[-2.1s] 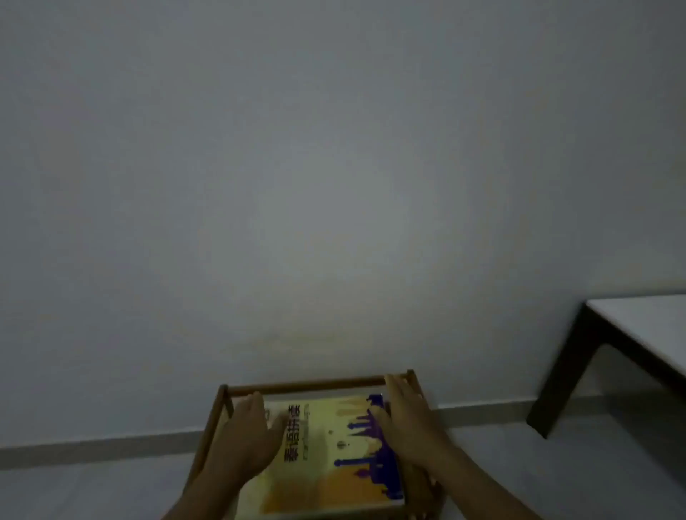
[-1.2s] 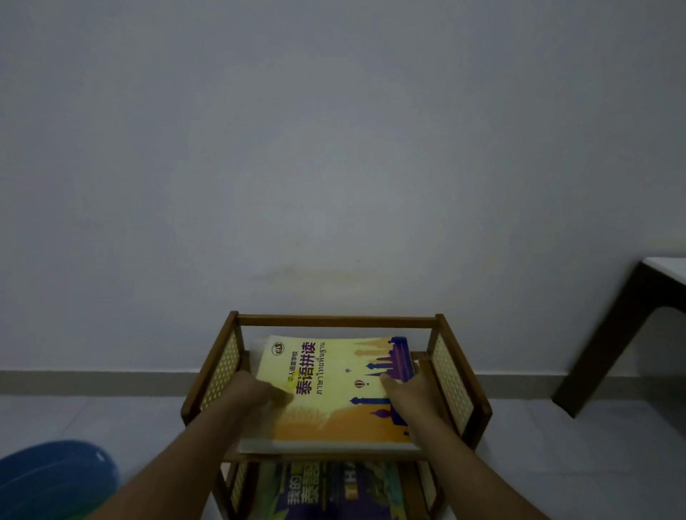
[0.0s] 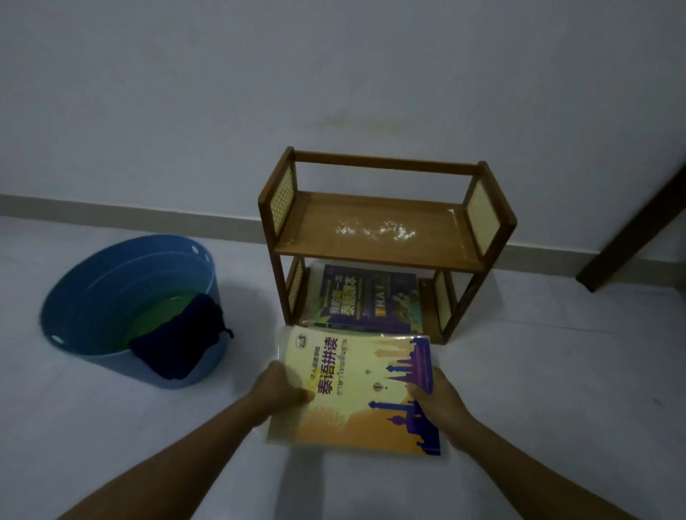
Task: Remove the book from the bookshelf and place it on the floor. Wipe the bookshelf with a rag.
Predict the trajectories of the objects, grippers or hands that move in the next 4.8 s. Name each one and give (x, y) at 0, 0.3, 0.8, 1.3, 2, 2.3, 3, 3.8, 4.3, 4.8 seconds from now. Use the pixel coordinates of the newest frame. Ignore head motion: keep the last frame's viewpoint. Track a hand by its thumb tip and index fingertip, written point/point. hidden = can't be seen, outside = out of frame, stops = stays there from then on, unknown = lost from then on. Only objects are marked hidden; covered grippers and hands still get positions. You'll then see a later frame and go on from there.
yellow book in plastic sleeve: (356, 390) (350, 416) (347, 432) (347, 432) (347, 432) (347, 432) hidden hidden hidden hidden
purple Thai textbook in plastic sleeve: (362, 299) (362, 299) (364, 298) (362, 303) (365, 360) (356, 394) (345, 335) stops
teal and red Thailand book: hidden (356, 331) (363, 335) (367, 339) (365, 422) (363, 458) hidden hidden hidden hidden
dark blue rag: (180, 338) (180, 338) (180, 338) (180, 338) (180, 338) (180, 338) (204, 330) (356, 240) (401, 226) (429, 224)
left hand: (312, 393)/(296, 376) (315, 422)/(290, 403) (333, 308)/(321, 305) (329, 292)/(324, 299) (316, 349)/(311, 355) (307, 388)/(296, 394) (191, 346)/(171, 333) (297, 206)/(285, 175) (288, 183)/(285, 154) (277, 186)/(285, 175)
right hand: (409, 385)/(408, 373) (402, 406)/(406, 393) (399, 320)/(404, 308) (402, 305)/(406, 303) (416, 373)/(423, 376) (404, 402)/(417, 399) (225, 313)/(237, 274) (345, 232)/(352, 225) (374, 222)/(404, 210) (422, 230)/(432, 206)

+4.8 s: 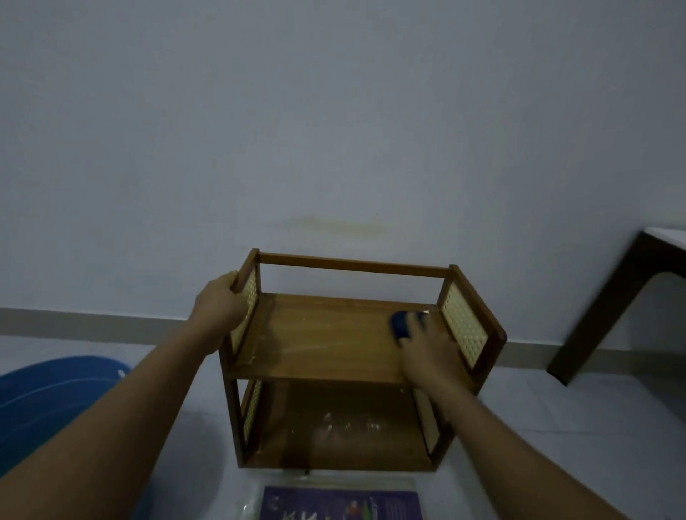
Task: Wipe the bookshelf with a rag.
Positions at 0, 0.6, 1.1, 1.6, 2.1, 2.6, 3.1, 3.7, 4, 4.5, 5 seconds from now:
dark blue rag: (407, 327) (280, 337) (419, 346) (317, 340) (371, 304) (306, 342) (329, 309) (413, 331) (274, 324) (375, 296) (348, 264)
right hand: (404, 337)/(411, 309) (254, 352)/(254, 323) (419, 349)/(420, 326) (323, 358)/(317, 323) (354, 310)/(356, 290) (316, 363)/(306, 330) (324, 317)/(326, 297) (413, 337)/(421, 316) (276, 341)/(273, 306) (377, 305)/(385, 282) (363, 287)/(333, 262)

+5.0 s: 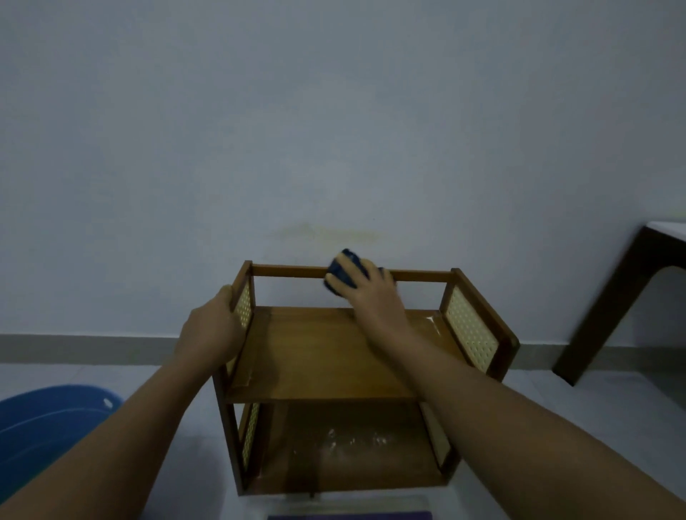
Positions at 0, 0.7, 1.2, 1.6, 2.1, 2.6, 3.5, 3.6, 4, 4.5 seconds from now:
dark blue rag: (346, 272) (290, 452) (388, 426) (309, 446) (273, 458) (401, 443) (282, 467) (337, 458) (328, 437) (398, 428)
left hand: (233, 312)/(239, 293) (251, 421)/(244, 396) (249, 430)/(252, 416) (247, 437)/(242, 414) (246, 446)/(253, 425) (246, 443)/(251, 420) (247, 451)/(244, 426) (245, 450)/(242, 425) (249, 444)/(248, 422) (251, 439)/(258, 419)
right hand: (364, 297)/(332, 272) (301, 503)/(265, 476) (382, 438)/(385, 407) (325, 458)/(308, 428) (277, 481)/(271, 442) (408, 467)/(407, 420) (307, 481)/(279, 454) (355, 478)/(330, 447) (318, 453)/(314, 433) (402, 444)/(408, 410)

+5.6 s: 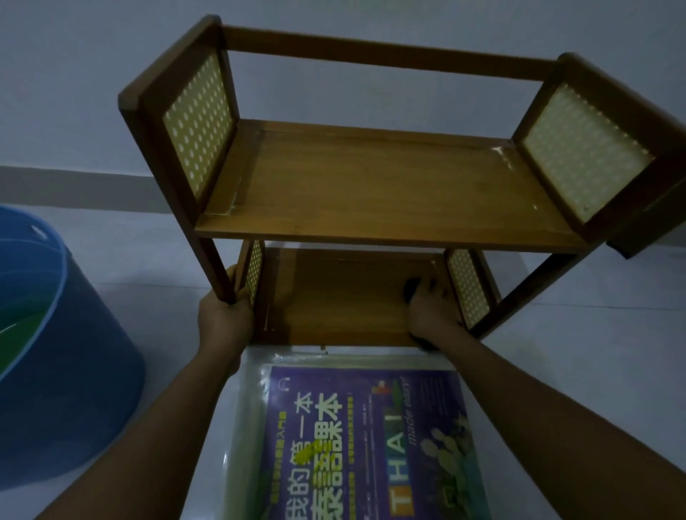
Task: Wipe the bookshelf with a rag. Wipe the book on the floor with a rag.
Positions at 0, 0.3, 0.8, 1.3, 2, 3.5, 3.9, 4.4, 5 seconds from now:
dark blue rag: (418, 293) (312, 277) (409, 288) (417, 323) (360, 429) (402, 421) (358, 519) (307, 476) (349, 469)
left hand: (244, 292)/(249, 267) (244, 293)/(247, 267) (239, 295)/(249, 273) (229, 348)/(200, 324) (277, 456)/(278, 404) (263, 428)/(269, 402) (276, 440)/(267, 399) (269, 446)/(263, 401) (288, 477)/(266, 415)
right hand: (416, 307)/(433, 271) (310, 292)/(304, 262) (403, 303)/(423, 271) (433, 354)/(422, 293) (379, 473)/(345, 411) (417, 472)/(395, 405) outside/(341, 499) (342, 500)/(294, 460) (384, 497)/(337, 452)

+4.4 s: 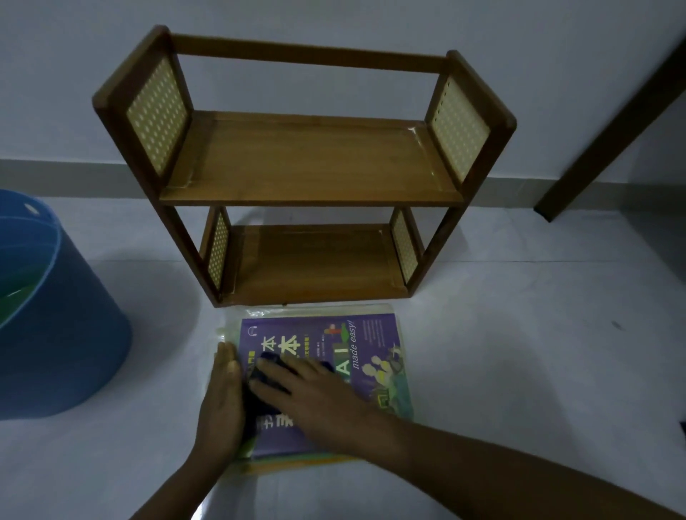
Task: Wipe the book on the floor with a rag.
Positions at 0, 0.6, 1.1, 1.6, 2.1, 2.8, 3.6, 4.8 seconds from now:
purple Thai textbook in plastic sleeve: (319, 383) (319, 383) (319, 383) (319, 383) (319, 383) (343, 350) (302, 384) (302, 384)
dark blue rag: (266, 386) (298, 380) (326, 418) (388, 354) (406, 347) (460, 331) (277, 398) (399, 359)
left hand: (233, 363)/(232, 339) (249, 382)/(233, 345) (253, 382)/(237, 342) (319, 454)/(311, 384) (313, 429)/(315, 374) (315, 309)/(335, 288) (236, 385)/(228, 349) (251, 393)/(238, 354)
right hand: (295, 403)/(254, 373) (326, 399)/(287, 366) (352, 457)/(315, 410) (394, 386)/(386, 339) (407, 354)/(406, 324) (458, 320)/(461, 298) (293, 420)/(262, 398) (384, 386)/(388, 349)

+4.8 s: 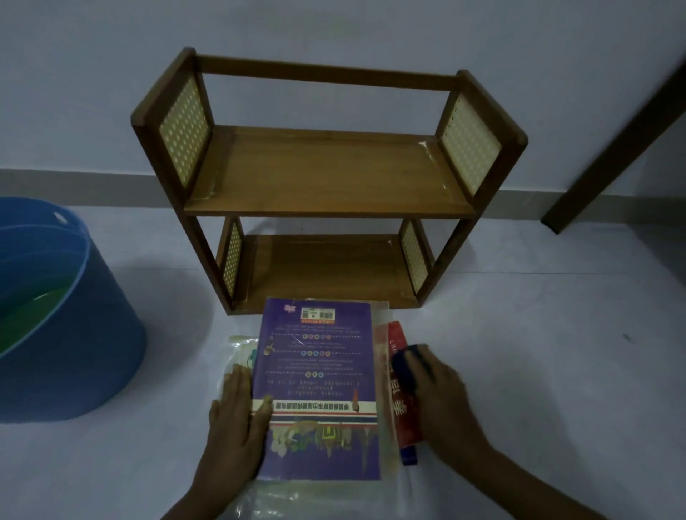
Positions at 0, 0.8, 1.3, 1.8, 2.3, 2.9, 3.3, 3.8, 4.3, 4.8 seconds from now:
purple Thai textbook in plastic sleeve: (318, 389) (310, 383) (341, 320) (453, 326) (532, 390) (522, 390) stops
dark blue rag: (411, 368) (467, 428) (467, 428) (467, 428) (467, 428) (449, 400) (375, 381) (315, 377) (390, 379) (408, 360)
left hand: (265, 400)/(252, 361) (239, 414)/(220, 353) (303, 358)/(289, 330) (423, 350)/(421, 326) (498, 346)/(497, 339) (357, 397)/(333, 330) (290, 465)/(269, 362) (280, 468)/(256, 364) (286, 471)/(268, 362) (343, 479)/(336, 445)
right hand: (395, 395)/(398, 357) (358, 436)/(342, 408) (412, 337)/(405, 287) (527, 339)/(527, 302) (561, 356)/(566, 340) (441, 425)/(441, 375) (377, 414)/(369, 366) (316, 416)/(297, 372) (390, 426)/(384, 376) (409, 376)/(407, 340)

